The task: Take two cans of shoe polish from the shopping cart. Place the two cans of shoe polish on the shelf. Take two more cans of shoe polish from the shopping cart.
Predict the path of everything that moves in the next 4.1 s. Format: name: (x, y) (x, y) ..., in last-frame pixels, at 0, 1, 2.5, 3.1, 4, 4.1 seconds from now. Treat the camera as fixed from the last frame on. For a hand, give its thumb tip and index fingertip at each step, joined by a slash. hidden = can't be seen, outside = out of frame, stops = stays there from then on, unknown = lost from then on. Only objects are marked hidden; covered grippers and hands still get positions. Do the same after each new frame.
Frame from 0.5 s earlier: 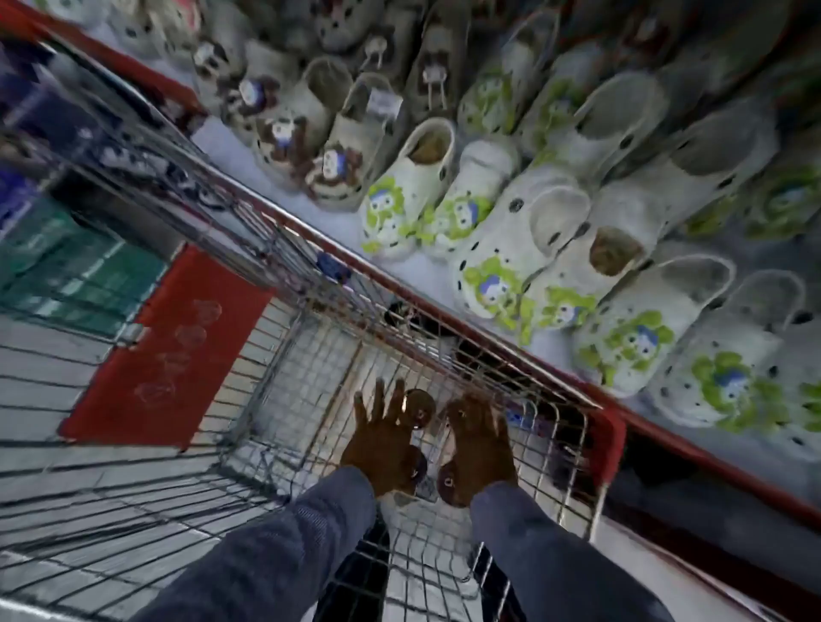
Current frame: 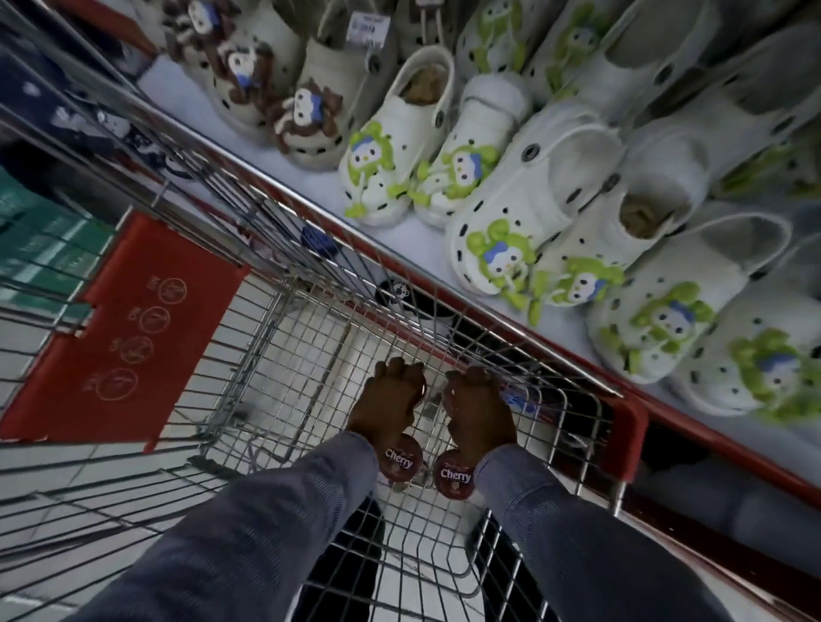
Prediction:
round Cherry shoe polish tin: (408, 391) hidden outside stops
round Cherry shoe polish tin: (458, 399) hidden outside stops
round Cherry shoe polish tin: (400, 458) (400, 458) (400, 458) (400, 458) (389, 384) (385, 399)
round Cherry shoe polish tin: (455, 475) hidden hidden hidden (485, 388) (497, 398)

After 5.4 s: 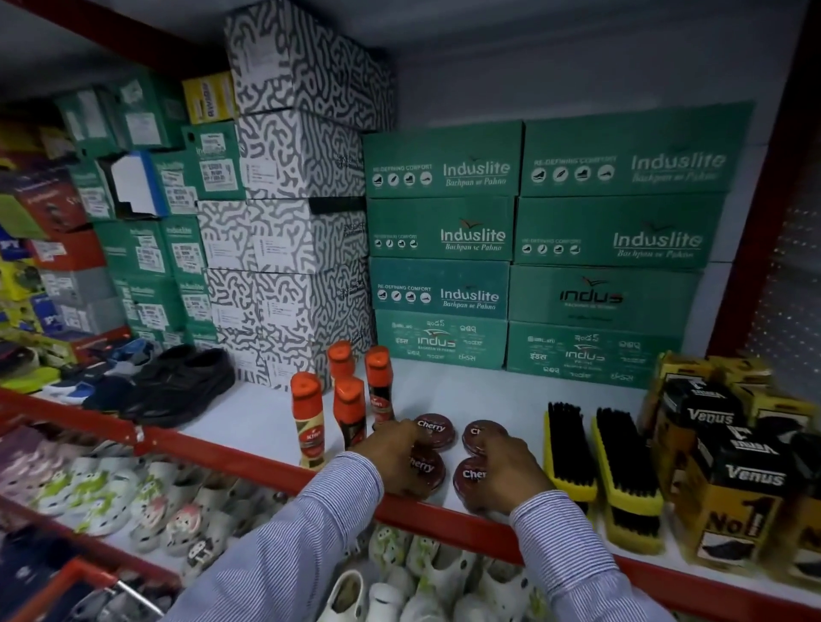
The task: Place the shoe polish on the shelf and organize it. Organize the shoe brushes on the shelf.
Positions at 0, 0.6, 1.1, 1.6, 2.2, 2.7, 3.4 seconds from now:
yellow shoe brush stack with black bristles: (626, 475) (626, 475) (626, 475) (626, 475) (626, 475) (626, 475) (660, 489)
left hand: (430, 496)/(437, 439) (446, 435)/(451, 428) (436, 433)/(446, 424) (431, 484)/(441, 465) (432, 485)/(443, 466) (572, 489)/(580, 431) (604, 480)/(610, 433)
right hand: (464, 481)/(470, 441) (479, 446)/(462, 444) (482, 448)/(473, 437) (468, 491)/(461, 478) (464, 487)/(468, 483) (618, 491)/(590, 440) (684, 472)/(639, 404)

